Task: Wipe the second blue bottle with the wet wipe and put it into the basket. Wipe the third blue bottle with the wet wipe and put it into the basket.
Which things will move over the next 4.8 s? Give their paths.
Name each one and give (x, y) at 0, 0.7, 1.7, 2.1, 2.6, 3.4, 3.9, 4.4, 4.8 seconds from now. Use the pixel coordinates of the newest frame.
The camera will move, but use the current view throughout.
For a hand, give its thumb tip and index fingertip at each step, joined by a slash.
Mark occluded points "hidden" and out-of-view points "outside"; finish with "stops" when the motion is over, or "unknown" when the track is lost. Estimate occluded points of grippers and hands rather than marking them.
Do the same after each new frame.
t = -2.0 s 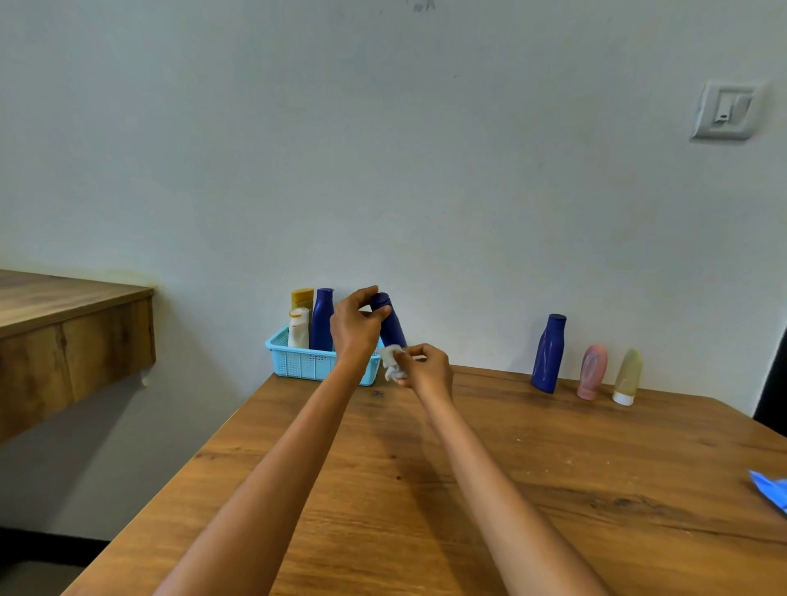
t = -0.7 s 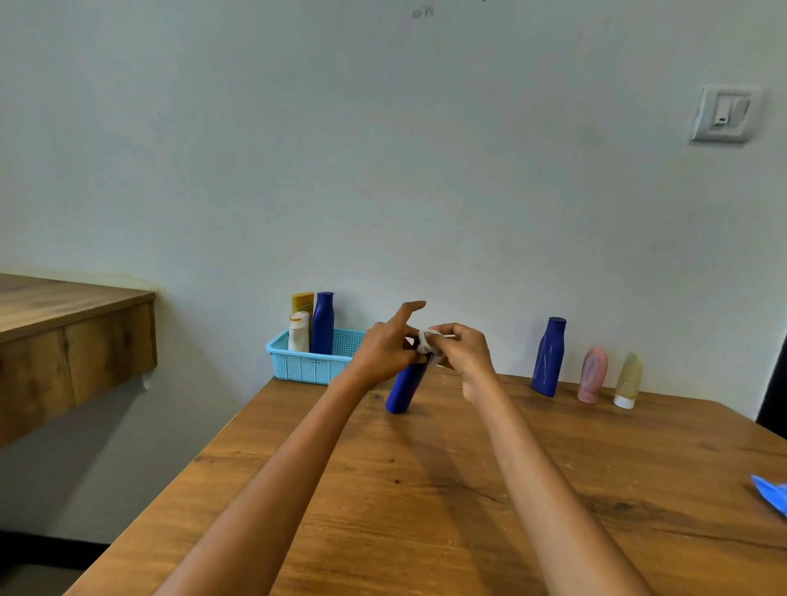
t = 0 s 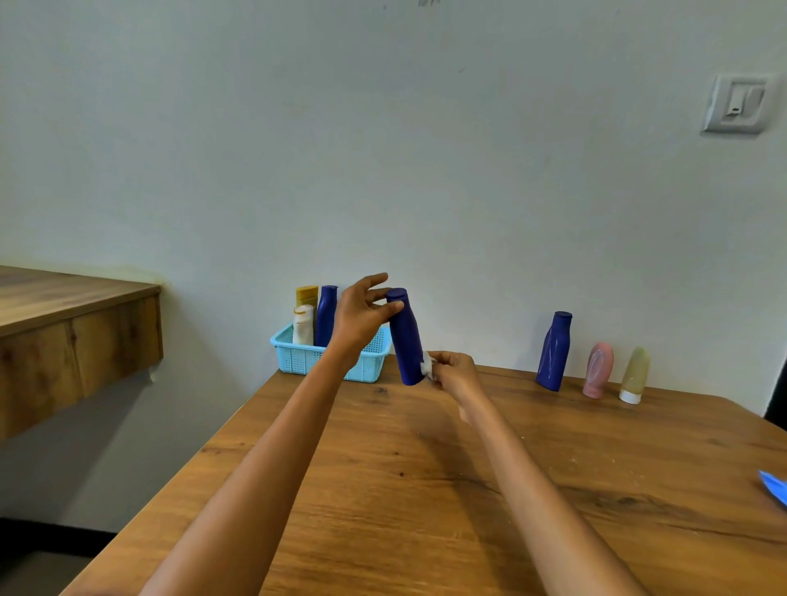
dark blue bottle: (406, 337) (403, 342) (388, 336) (360, 280) (348, 301) (349, 324) stops
crumpled white wet wipe: (428, 366) (440, 381) (423, 377) (418, 316) (393, 312) (383, 315) (438, 307) (596, 306) (594, 309)
left hand: (399, 305)/(385, 277) (400, 313)/(382, 294) (384, 293)/(369, 296) (361, 246)/(350, 239) (350, 275)/(353, 266) (353, 302)/(355, 285) (428, 298)/(425, 290) (556, 317)/(550, 294) (567, 326)/(556, 313)
right hand: (426, 363)/(417, 356) (446, 372)/(437, 376) (424, 370)/(423, 361) (424, 321)/(422, 307) (399, 317)/(392, 305) (381, 306)/(384, 308) (444, 308)/(443, 302) (600, 313)/(598, 301) (599, 314)/(601, 302)

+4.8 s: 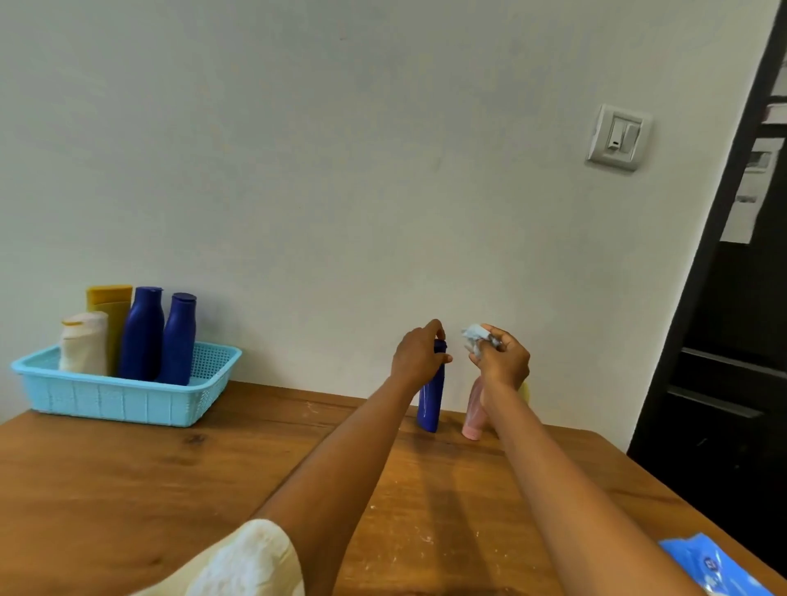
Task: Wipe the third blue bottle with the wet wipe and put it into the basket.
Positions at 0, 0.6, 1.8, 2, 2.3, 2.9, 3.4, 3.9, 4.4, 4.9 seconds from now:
dark blue bottle: (432, 387) (303, 417) (243, 434) (246, 435) (248, 430) stops
crumpled white wet wipe: (477, 337) (347, 346) (254, 407) (239, 384) (256, 424) (280, 454) (251, 408) (251, 426) (256, 432) (256, 425)
left hand: (448, 355)/(438, 338) (303, 363)/(306, 337) (228, 365)/(238, 349) (236, 362)/(247, 346) (229, 363)/(241, 347) (227, 362)/(238, 348) (221, 361)/(232, 347) stops
right hand: (481, 342)/(484, 329) (356, 347)/(357, 327) (257, 406)/(268, 377) (235, 376)/(259, 347) (259, 404)/(257, 397) (284, 422)/(276, 415) (253, 408)/(261, 384) (256, 421)/(256, 408) (259, 425)/(263, 404) (257, 413)/(268, 405)

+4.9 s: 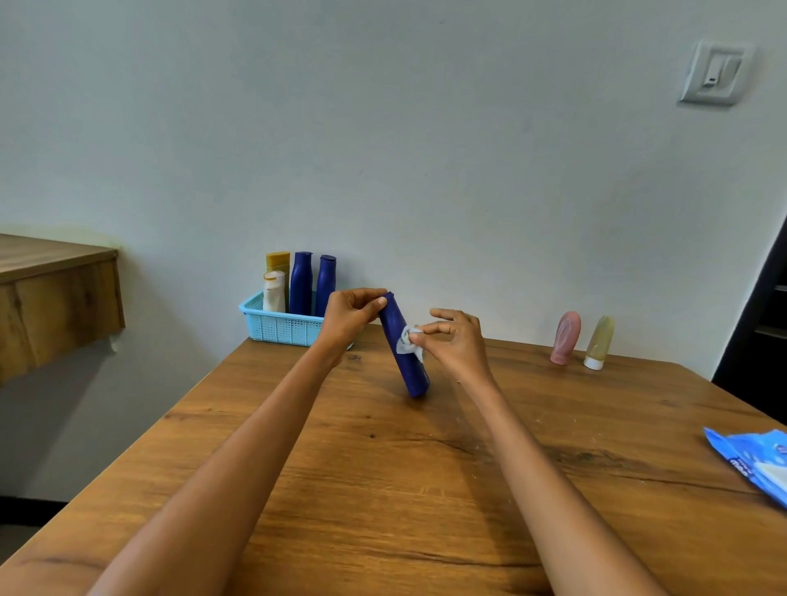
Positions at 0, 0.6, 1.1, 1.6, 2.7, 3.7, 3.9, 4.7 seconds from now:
crumpled white wet wipe: (409, 342) (418, 354) (430, 372) (429, 391) (438, 367) (434, 372) (427, 350) (429, 308)
left hand: (382, 302)/(385, 291) (382, 302)/(384, 293) (383, 303)/(382, 292) (382, 299)/(380, 290) (399, 305)/(407, 291) (415, 302)/(419, 285) stops
right hand: (410, 333)/(415, 328) (416, 342)/(418, 343) (425, 358)/(426, 361) (424, 386)/(426, 379) (437, 362)/(435, 357) (431, 370)/(427, 358) (428, 346)/(419, 339) (435, 300)/(429, 293)

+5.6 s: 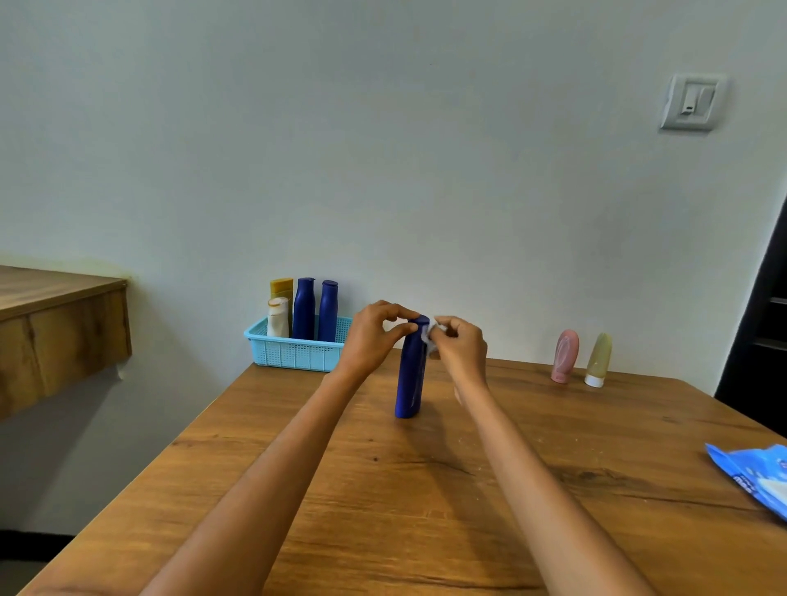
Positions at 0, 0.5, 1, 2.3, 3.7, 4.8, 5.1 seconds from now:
crumpled white wet wipe: (430, 333) (428, 323) (415, 334) (424, 362) (416, 351) (432, 381) (403, 353)
left hand: (411, 325)/(415, 314) (412, 324)/(415, 322) (405, 320)/(410, 315) (388, 335)/(393, 322) (399, 329)/(390, 313) (396, 320)/(381, 327) (388, 321)/(381, 320)
right hand: (430, 326)/(428, 322) (426, 314)/(425, 311) (416, 336)/(415, 329) (425, 355)/(420, 356) (421, 345)/(410, 338) (436, 372)/(426, 374) (410, 339)/(399, 334)

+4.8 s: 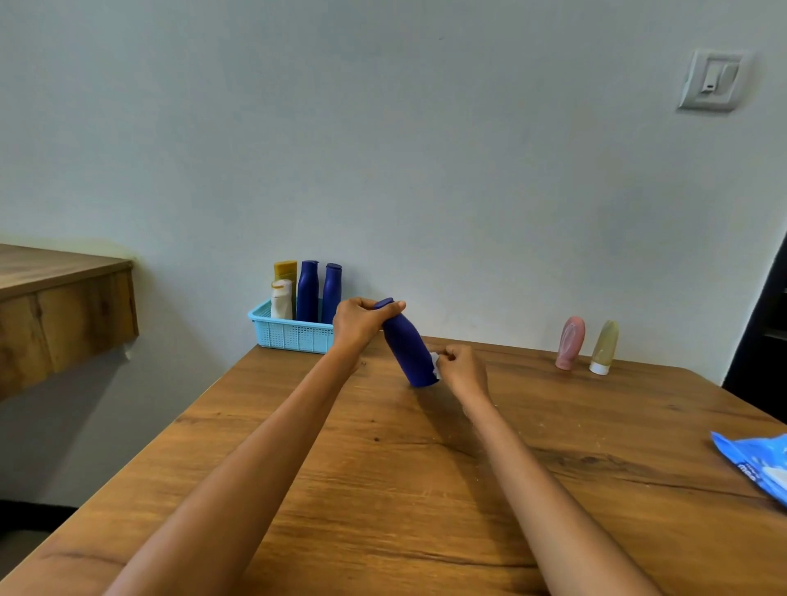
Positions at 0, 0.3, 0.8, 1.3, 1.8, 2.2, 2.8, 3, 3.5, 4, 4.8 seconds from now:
dark blue bottle: (407, 345) (405, 348) (407, 352) (411, 351) (415, 350) (419, 351) (410, 348) (408, 348) (408, 325) (405, 324) (406, 334)
crumpled white wet wipe: (435, 365) (407, 336) (438, 373) (414, 328) (428, 299) (417, 303) (424, 347) (425, 371) (438, 360) (421, 362) (408, 319)
left hand: (399, 302)/(384, 309) (392, 304)/(385, 303) (384, 321)/(392, 304) (393, 323)/(401, 297) (418, 316)/(412, 283) (425, 314)/(413, 283) (412, 314)/(406, 294) (410, 312)/(404, 295) (396, 293)/(392, 275) (404, 294)/(391, 275) (403, 297)/(390, 285)
right hand: (439, 356)/(430, 358) (413, 322)/(403, 317) (439, 361)/(432, 359) (422, 313)/(410, 302) (437, 289)/(432, 276) (420, 302)/(417, 300) (423, 337)/(415, 331) (425, 367)/(419, 357) (435, 351)/(426, 340) (427, 367)/(423, 355) (416, 317)/(422, 309)

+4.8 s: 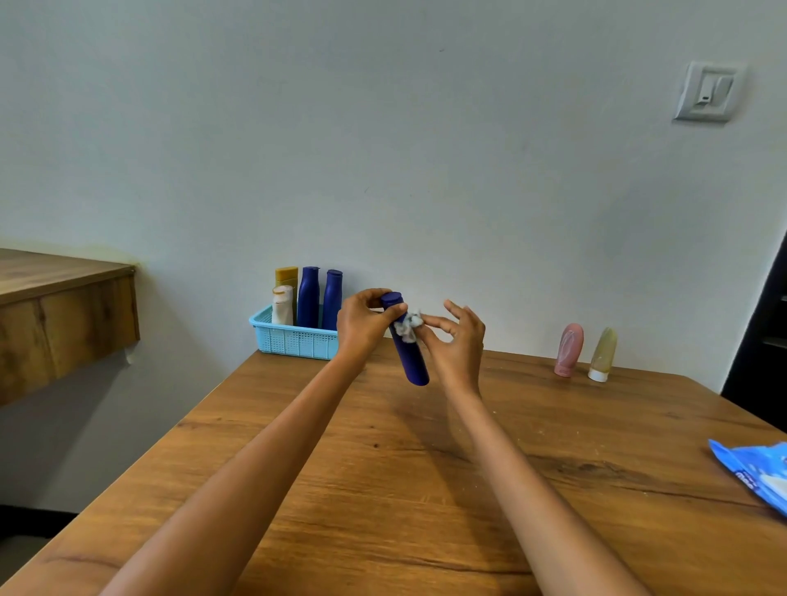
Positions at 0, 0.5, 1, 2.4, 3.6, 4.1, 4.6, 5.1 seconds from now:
dark blue bottle: (406, 340) (393, 336) (413, 352) (399, 355) stops
crumpled white wet wipe: (408, 326) (417, 364) (426, 324) (409, 330) (417, 342) (410, 336) (412, 342) (419, 359)
left hand: (403, 303)/(390, 292) (392, 295)/(376, 287) (419, 316)/(416, 300) (404, 318)/(410, 298) (399, 317)/(403, 295) (402, 319)/(406, 296) (400, 317)/(404, 295) (403, 320)/(405, 302)
right hand: (416, 324)/(422, 316) (415, 371)/(413, 369) (427, 320)/(422, 311) (419, 324)/(419, 305) (416, 352)/(410, 341) (411, 336)/(417, 313) (414, 340)/(415, 334) (420, 356)/(413, 345)

